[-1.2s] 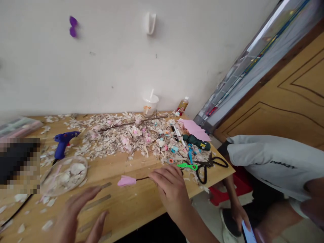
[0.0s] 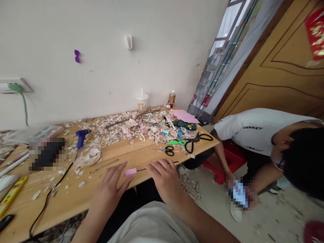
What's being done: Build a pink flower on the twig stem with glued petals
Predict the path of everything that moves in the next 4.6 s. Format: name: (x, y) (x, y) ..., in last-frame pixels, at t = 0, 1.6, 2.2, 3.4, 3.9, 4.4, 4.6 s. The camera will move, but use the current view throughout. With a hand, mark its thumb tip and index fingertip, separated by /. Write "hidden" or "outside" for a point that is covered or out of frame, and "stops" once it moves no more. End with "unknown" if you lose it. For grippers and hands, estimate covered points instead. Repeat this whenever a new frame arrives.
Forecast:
twig stem with pink flower bud: (139, 170) (137, 160) (93, 165) hidden hidden (116, 140) (117, 137)
blue hot glue gun: (82, 136) (82, 136) (82, 136) (72, 129) (75, 128) (145, 159) (145, 158)
left hand: (129, 178)/(126, 165) (135, 160)/(134, 157) (104, 164)/(107, 162) unknown
right hand: (150, 169)/(146, 170) (148, 158)/(143, 159) (109, 158)/(99, 156) (60, 133)/(64, 135) (73, 129)/(70, 138) (146, 164)/(142, 158) (148, 164)/(144, 154)

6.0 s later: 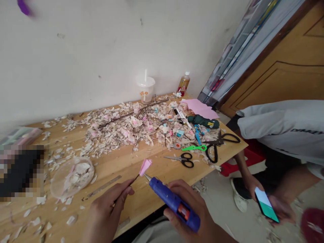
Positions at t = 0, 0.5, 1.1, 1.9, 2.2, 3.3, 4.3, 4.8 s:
twig stem with pink flower bud: (136, 178) (138, 178) (139, 179) (138, 182) (137, 182) (140, 191) (141, 192) (142, 192)
blue hot glue gun: (172, 201) (168, 197) (168, 194) (174, 192) (178, 203) (174, 197) (174, 191) (188, 219)
left hand: (129, 188)/(134, 185) (131, 190)/(136, 184) (132, 190)/(136, 184) (132, 192)/(136, 186) (134, 192)/(136, 186) (138, 202)/(141, 206) unknown
right hand: (167, 212)/(167, 199) (163, 205)/(165, 202) (164, 201)/(172, 207) (169, 201)/(171, 198) (170, 212)/(170, 201) (169, 205)/(167, 200) (170, 199)/(168, 199) (173, 220)/(172, 215)

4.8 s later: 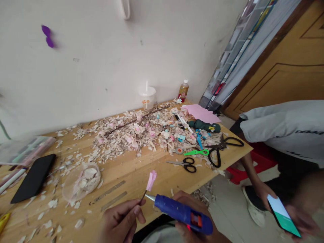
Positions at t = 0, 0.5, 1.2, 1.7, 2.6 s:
blue hot glue gun: (181, 213) (181, 206) (178, 198) (174, 207) (180, 203)
left hand: (144, 206)/(145, 219) (142, 208)/(145, 227) (142, 200)/(144, 214) (140, 200)/(142, 218) (139, 204)/(142, 222)
right hand: (173, 220)/(172, 215) (176, 215)/(173, 209) (173, 204)/(172, 202) (170, 217)/(167, 211) (176, 212)/(173, 211)

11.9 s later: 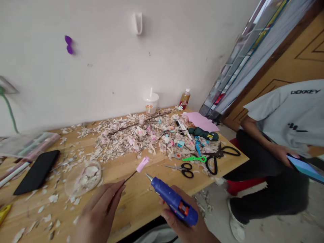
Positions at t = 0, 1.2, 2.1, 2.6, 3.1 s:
blue hot glue gun: (172, 199) (164, 192) (146, 174) (132, 174) (132, 174)
left hand: (123, 192)/(124, 183) (122, 200)/(128, 190) unknown
right hand: (163, 210)/(163, 206) (159, 200)/(165, 204) (145, 179)/(145, 180) (141, 185)/(141, 166) (86, 182)/(84, 183)

